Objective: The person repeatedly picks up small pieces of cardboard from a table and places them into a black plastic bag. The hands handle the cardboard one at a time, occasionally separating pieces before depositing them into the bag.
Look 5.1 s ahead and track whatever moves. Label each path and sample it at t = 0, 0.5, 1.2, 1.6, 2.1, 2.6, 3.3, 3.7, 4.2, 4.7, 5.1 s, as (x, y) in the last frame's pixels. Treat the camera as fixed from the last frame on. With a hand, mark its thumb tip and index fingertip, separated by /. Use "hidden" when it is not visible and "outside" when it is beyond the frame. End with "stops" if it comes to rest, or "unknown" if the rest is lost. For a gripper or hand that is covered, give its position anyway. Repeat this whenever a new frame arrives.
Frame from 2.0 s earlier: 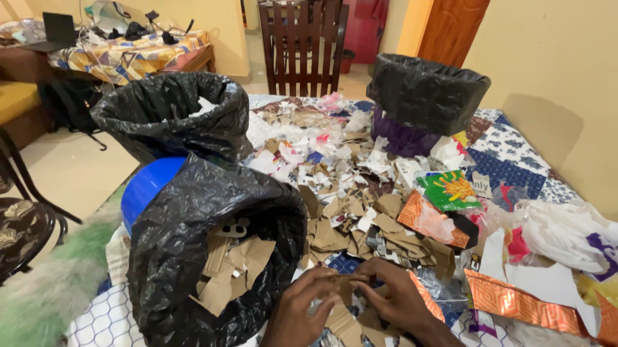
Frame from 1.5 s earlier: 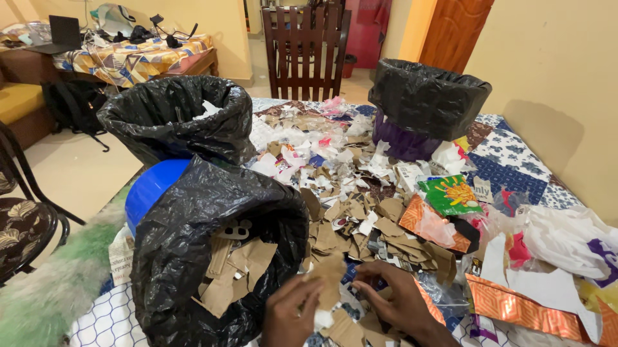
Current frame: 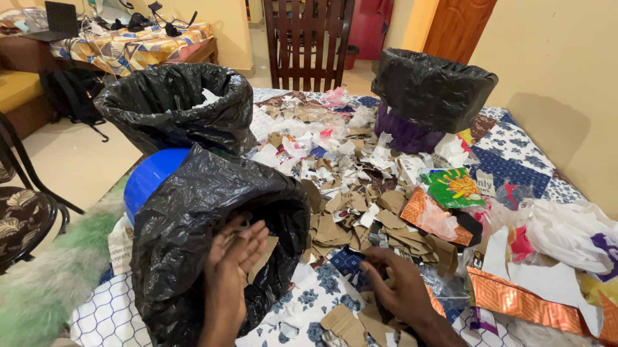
small brown cardboard piece: hidden hidden (366, 245) (360, 252) (354, 265) (292, 253) hidden hidden hidden hidden hidden
left hand: (242, 230)/(246, 224) (317, 267)/(324, 268) (350, 279)/(348, 266) (348, 277)/(343, 256) (345, 275)/(344, 269) (286, 270)/(281, 260) (219, 235)/(225, 225) (217, 238)/(229, 228) (298, 260)/(308, 260) (342, 276)/(340, 259) (341, 277)/(337, 256)
right hand: (364, 269)/(367, 255) (376, 256)/(382, 234) (379, 255)/(376, 247) (376, 261)/(375, 250) (369, 272)/(366, 258) (375, 258)/(374, 244) (367, 265)/(368, 252) (366, 264)/(368, 243) (377, 256)/(375, 236) (390, 254)/(394, 235) (397, 249)/(407, 230)

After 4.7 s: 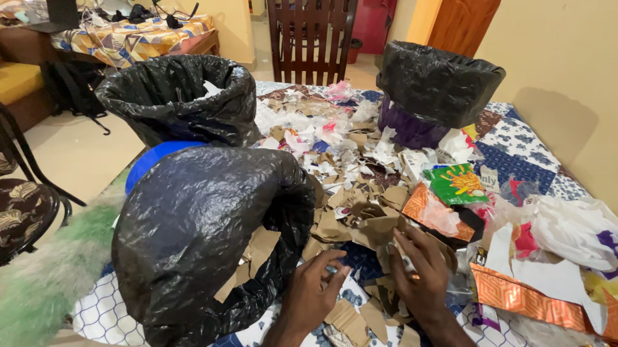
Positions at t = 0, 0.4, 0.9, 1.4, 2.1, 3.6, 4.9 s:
black plastic bag lining a blue bin: (210, 241) (210, 241) (210, 241) (210, 241) (210, 241) (224, 244) (221, 244)
creased brown cardboard piece: (384, 234) (388, 231) (360, 247) (332, 252) hidden hidden hidden
left hand: (344, 271)/(342, 254) (343, 272)/(339, 251) (344, 269)/(331, 255) (326, 277)/(328, 269) (244, 236)/(253, 230) (170, 216)/(152, 202) (175, 165)/(167, 159)
right hand: (392, 249)/(397, 230) (399, 244)/(410, 225) (379, 259)/(381, 235) (368, 272)/(368, 249) (368, 272)/(366, 253) (364, 271)/(362, 260) (365, 272)/(361, 262)

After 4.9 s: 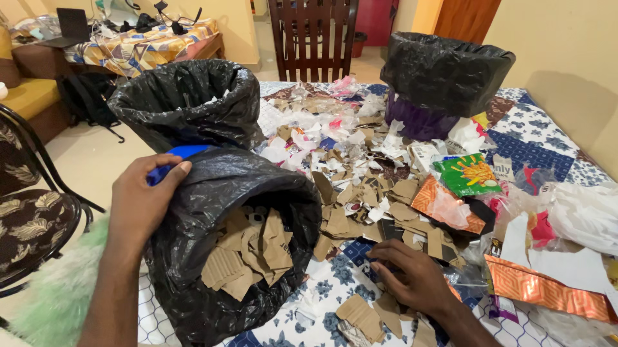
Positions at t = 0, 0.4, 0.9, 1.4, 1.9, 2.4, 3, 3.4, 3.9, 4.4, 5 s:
red and white cardboard piece: hidden hidden hidden hidden hidden hidden hidden (390, 225) (382, 220) (340, 253) (240, 221)
left hand: (183, 168)/(175, 163) (172, 163)/(168, 160) (174, 176)/(159, 171) (173, 175)/(163, 179) (148, 174)/(143, 176) (250, 295)/(258, 263) (357, 264)/(354, 253) (358, 263)/(352, 250) (356, 260)/(343, 232) (316, 276)/(298, 261) (247, 245)/(240, 236)
right hand: (375, 267)/(370, 257) (376, 266)/(371, 256) (380, 259)/(378, 251) (380, 254)/(383, 236) (381, 259)/(379, 247) (381, 262)/(377, 248) (384, 252)/(380, 237) (405, 239)/(410, 229) (402, 247)/(407, 238) (388, 267)/(389, 248) (385, 263)/(386, 243)

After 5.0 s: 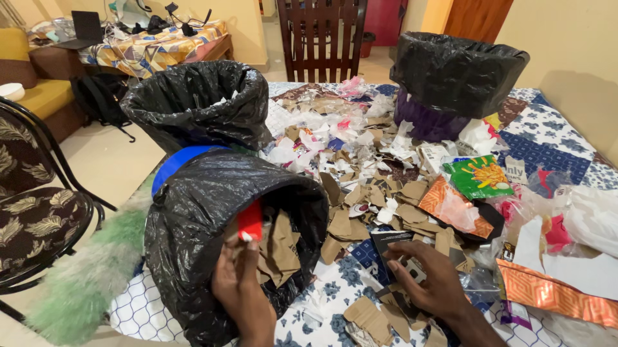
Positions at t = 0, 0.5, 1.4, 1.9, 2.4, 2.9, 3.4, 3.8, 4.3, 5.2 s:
cardboard piece with a black printed face: (398, 254) (396, 259) (391, 249) (373, 262) (364, 272) (275, 247) (238, 231) (236, 237) (232, 248) (232, 248)
left hand: (254, 245)/(246, 236) (250, 248)/(242, 242) (374, 275)/(370, 254) (361, 276)/(366, 252) (329, 288)/(340, 277) (256, 268)/(256, 264) (227, 243)/(242, 237) (226, 240)/(233, 234) (281, 257)/(280, 250) (290, 252)/(285, 240)
right hand: (392, 266)/(393, 246) (406, 245)/(410, 230) (393, 267)/(394, 253) (390, 282)/(379, 265) (393, 285)/(390, 268) (385, 272)/(390, 265) (388, 269)/(391, 262) (391, 266)/(392, 257) (391, 265)/(392, 257) (414, 253)/(408, 233)

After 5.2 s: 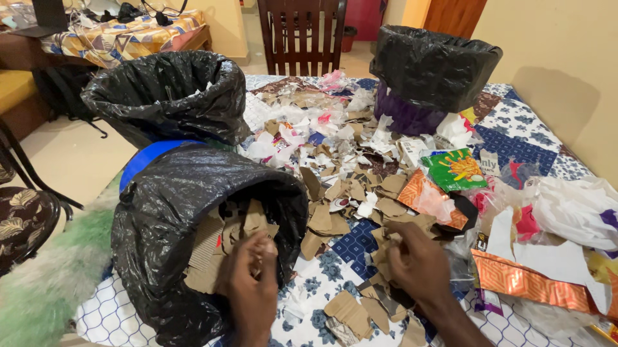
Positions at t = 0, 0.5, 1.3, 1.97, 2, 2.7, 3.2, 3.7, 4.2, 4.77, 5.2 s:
long brown cardboard piece: (388, 253) (386, 253) (348, 256) (252, 228) (245, 229) hidden hidden hidden hidden hidden hidden
rounded brown cardboard piece: hidden hidden hidden hidden hidden hidden hidden hidden (380, 242) (356, 253) (352, 253)
left hand: (269, 247)/(264, 235) (336, 272)/(337, 260) (333, 268)/(329, 258) (245, 256)/(257, 263) (239, 254)/(253, 262) (217, 220)/(215, 205) (304, 250)/(309, 246) (355, 264)/(337, 236) (349, 268)/(351, 246) (346, 268)/(342, 236) (343, 264)/(344, 251)
right hand: (393, 244)/(387, 225) (378, 249)/(378, 243) (376, 262)/(377, 242) (373, 257)/(375, 242) (372, 257)/(375, 243) (373, 253)/(375, 239) (374, 253)/(375, 240) (374, 254)/(373, 241) (369, 253)/(376, 222) (367, 263)/(368, 243) (366, 264)/(364, 247)

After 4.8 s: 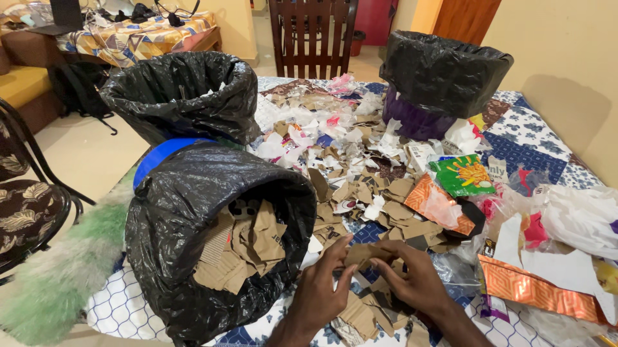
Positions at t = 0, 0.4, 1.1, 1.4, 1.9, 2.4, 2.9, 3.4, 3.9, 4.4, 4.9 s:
rounded brown cardboard piece: (363, 254) (360, 255) (272, 218) (255, 202) hidden hidden hidden hidden hidden hidden hidden
brown cardboard piece with black markings: hidden hidden hidden hidden hidden hidden (390, 290) (383, 291) (375, 270) (355, 255) (357, 256)
left hand: (353, 269)/(350, 238) (350, 265)/(351, 252) (275, 245)/(267, 229) (244, 217)/(246, 203) (247, 211)/(256, 203) (270, 221)/(268, 211) (351, 267)/(349, 253) (395, 321)/(371, 277) (372, 283)/(367, 269) (340, 257)/(331, 244) (347, 268)/(347, 259)
right hand: (374, 265)/(375, 245) (373, 265)/(371, 249) (373, 263)/(371, 247) (373, 263)/(372, 248) (372, 263)/(371, 247) (372, 262)/(371, 247) (393, 242)/(396, 228) (388, 244)/(392, 229) (388, 244)/(391, 232) (378, 262)/(378, 248) (378, 263)/(385, 229)

